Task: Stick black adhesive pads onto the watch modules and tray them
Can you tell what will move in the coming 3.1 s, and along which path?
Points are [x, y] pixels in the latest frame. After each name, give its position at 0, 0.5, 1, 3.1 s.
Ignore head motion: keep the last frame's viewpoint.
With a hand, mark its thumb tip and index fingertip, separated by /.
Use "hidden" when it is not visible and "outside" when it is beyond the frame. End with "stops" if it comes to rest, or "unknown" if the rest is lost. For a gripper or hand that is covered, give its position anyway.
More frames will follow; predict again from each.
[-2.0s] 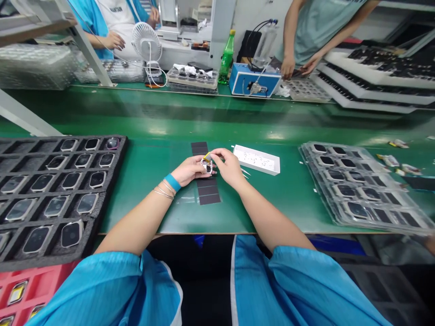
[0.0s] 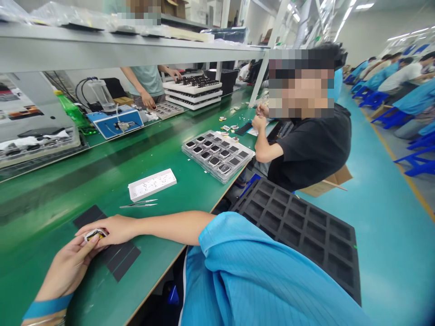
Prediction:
silver watch module with yellow battery: [95, 235] [99, 233] [45, 247] hidden
left hand: [109, 244]/[102, 232] [106, 238]/[103, 232] [55, 240]/[29, 236] unknown
right hand: [89, 252]/[80, 241] [90, 252]/[76, 238] [98, 218]/[101, 213] [104, 226]/[100, 226]

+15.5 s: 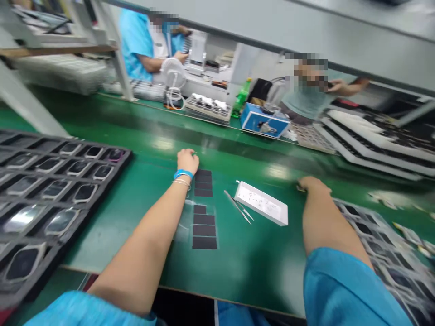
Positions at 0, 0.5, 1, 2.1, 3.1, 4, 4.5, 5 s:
silver watch module with yellow battery: [306, 173] [296, 165] [245, 194] [210, 202] stops
left hand: [194, 156]/[195, 154] [190, 150]/[192, 152] [196, 139]/[194, 146] [211, 206]/[214, 192] [212, 211]/[209, 190] [214, 209]/[207, 190] [214, 211]/[208, 191] [207, 199]/[206, 182]

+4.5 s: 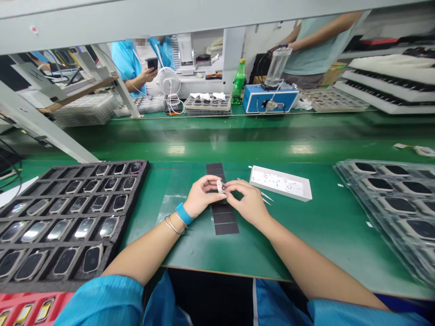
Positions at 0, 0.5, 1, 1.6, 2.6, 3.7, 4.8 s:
silver watch module with yellow battery: [220, 187] [216, 184] [221, 189] [216, 182] [217, 193] [210, 190] [215, 195]
small black adhesive pad: hidden hidden hidden hidden hidden [225, 195] [215, 199]
left hand: [228, 198]/[220, 181] [218, 187]/[216, 173] [221, 195]/[221, 179] [217, 187]/[216, 174] [221, 191]/[219, 186] [214, 187]/[211, 183] [223, 192]/[219, 188]
right hand: [226, 192]/[224, 195] [263, 171]/[261, 172] [228, 189]/[226, 190] [224, 195]/[222, 190] [226, 186]/[223, 178] [222, 195]/[221, 197] [220, 198]/[225, 191]

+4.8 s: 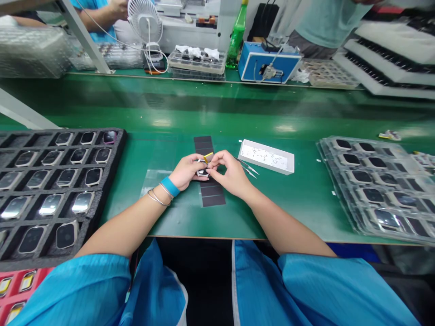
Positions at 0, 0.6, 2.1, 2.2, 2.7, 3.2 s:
silver watch module with yellow battery: [203, 168] [203, 168] [207, 162] [207, 162] [192, 149] [172, 139]
left hand: [211, 165]/[207, 161] [211, 165]/[206, 160] [213, 166]/[214, 157] [213, 166]/[214, 157] [195, 151]/[196, 138] [179, 150]/[175, 131]
right hand: [208, 171]/[214, 164] [208, 166]/[213, 157] [206, 170]/[205, 152] [206, 169]/[206, 153] [212, 160]/[219, 142] [211, 163]/[216, 151]

